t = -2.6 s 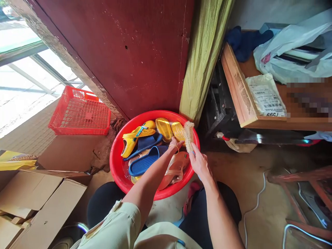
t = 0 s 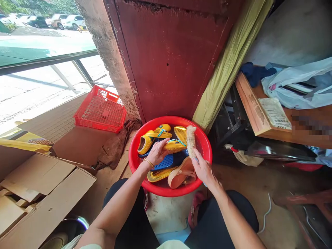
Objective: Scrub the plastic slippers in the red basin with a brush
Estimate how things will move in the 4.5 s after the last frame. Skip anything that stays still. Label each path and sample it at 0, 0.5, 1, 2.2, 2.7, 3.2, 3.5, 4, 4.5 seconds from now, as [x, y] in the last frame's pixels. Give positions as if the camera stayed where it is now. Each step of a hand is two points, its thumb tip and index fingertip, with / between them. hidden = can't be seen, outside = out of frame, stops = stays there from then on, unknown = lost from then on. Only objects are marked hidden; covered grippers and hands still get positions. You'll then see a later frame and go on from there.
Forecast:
scrub brush with blue handle: [191, 142] [182, 147] hidden [188, 154] [183, 159] [186, 151] [184, 149] [186, 153] [182, 153]
yellow cartoon clog with teal lining: [174, 145] [174, 153] [175, 159] [176, 156] [175, 153] [173, 150] [171, 145] [167, 146] [170, 148]
left hand: [169, 153]/[170, 141] [164, 159]/[170, 150] [167, 154]/[167, 154] [169, 156]/[168, 154] unknown

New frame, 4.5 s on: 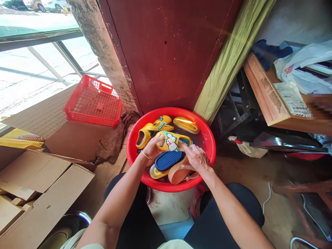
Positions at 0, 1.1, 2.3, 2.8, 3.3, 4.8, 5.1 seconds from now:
scrub brush with blue handle: [184, 146] [202, 140] [206, 142] [204, 144] [207, 137] [166, 142] [185, 132]
yellow cartoon clog with teal lining: [172, 141] hidden [170, 133] stops
yellow slide with blue insole: [186, 125] [186, 125] [186, 125] [190, 124] [174, 136] hidden [172, 146]
right hand: [188, 151]/[183, 144] [206, 152]/[207, 141] [214, 156]/[207, 147] [214, 158]/[207, 152] [210, 151]/[206, 141] [184, 160]/[179, 149] [190, 153]/[188, 141]

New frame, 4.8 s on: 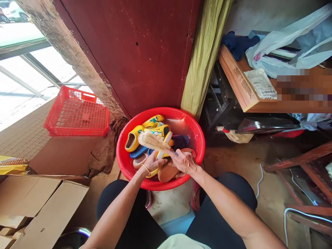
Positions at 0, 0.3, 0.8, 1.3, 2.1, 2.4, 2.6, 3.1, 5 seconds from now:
scrub brush with blue handle: [155, 143] [172, 130] [175, 132] [175, 126] [184, 130] [189, 133] [187, 146] [184, 141] [149, 156]
yellow slide with blue insole: hidden [161, 146] [158, 145] [157, 146] [139, 134] [135, 141] stops
peach flip-flop: [173, 167] [173, 167] [173, 167] [173, 167] [173, 167] [173, 167] [173, 167] [174, 156] hidden
right hand: [174, 157]/[168, 147] [179, 149]/[177, 139] [181, 150]/[179, 138] [182, 146]/[180, 134] [193, 147]/[190, 136] [198, 147]/[196, 137] [198, 154]/[192, 148] [194, 152]/[190, 143] [172, 166]/[164, 156]

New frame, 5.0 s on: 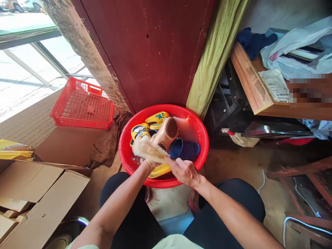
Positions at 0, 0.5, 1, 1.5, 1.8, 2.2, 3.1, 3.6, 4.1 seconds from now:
scrub brush with blue handle: [151, 151] [182, 125] [189, 129] [197, 123] [177, 149] [182, 139] [162, 139] [155, 149] [162, 154]
yellow slide with blue insole: [160, 170] [160, 170] [160, 170] [160, 170] [160, 170] [172, 161] [160, 153] [158, 143] [156, 136]
peach flip-flop: hidden [164, 142] [149, 129] [150, 126] [146, 127] stops
right hand: [174, 164]/[167, 153] [187, 146]/[186, 134] [194, 145]/[195, 135] [200, 141]/[202, 133] [190, 162]/[185, 156] [193, 153]/[192, 144] [180, 157]/[178, 142] [178, 159]/[175, 147] [181, 172]/[176, 160]

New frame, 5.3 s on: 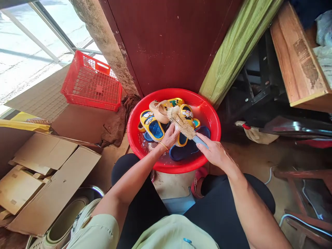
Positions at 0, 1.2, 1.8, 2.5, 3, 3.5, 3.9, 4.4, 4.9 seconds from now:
scrub brush with blue handle: [185, 127] hidden [182, 120] [201, 116] [189, 115] [178, 133] [182, 131] [208, 118] [192, 126]
peach flip-flop: [154, 147] [154, 147] [154, 147] [154, 147] [154, 147] [154, 147] [154, 147] [154, 147] [173, 153]
dark blue slide slipper: [190, 145] [187, 146] [184, 124] [189, 133] [174, 121] [160, 109] [179, 112] [178, 110] [178, 107]
left hand: [181, 128]/[181, 123] [182, 146]/[179, 146] [170, 138]/[171, 131] [176, 141]/[178, 136] [172, 127]/[174, 129] [160, 119]/[162, 115] [173, 129]/[175, 126] [172, 121]/[165, 112] [178, 158]/[180, 145]

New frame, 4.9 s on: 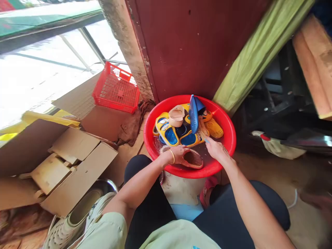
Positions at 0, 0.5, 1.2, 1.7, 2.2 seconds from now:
peach flip-flop: [184, 157] [186, 157] [184, 136] [186, 142] [186, 151]
left hand: [189, 162]/[191, 150] [186, 165]/[191, 147] [188, 142]/[187, 126] [190, 147]/[189, 129] [176, 157]/[179, 140]
right hand: [207, 143]/[204, 137] [215, 150]/[213, 141] [215, 152]/[213, 141] [213, 153]/[211, 142] [212, 151]/[209, 142]

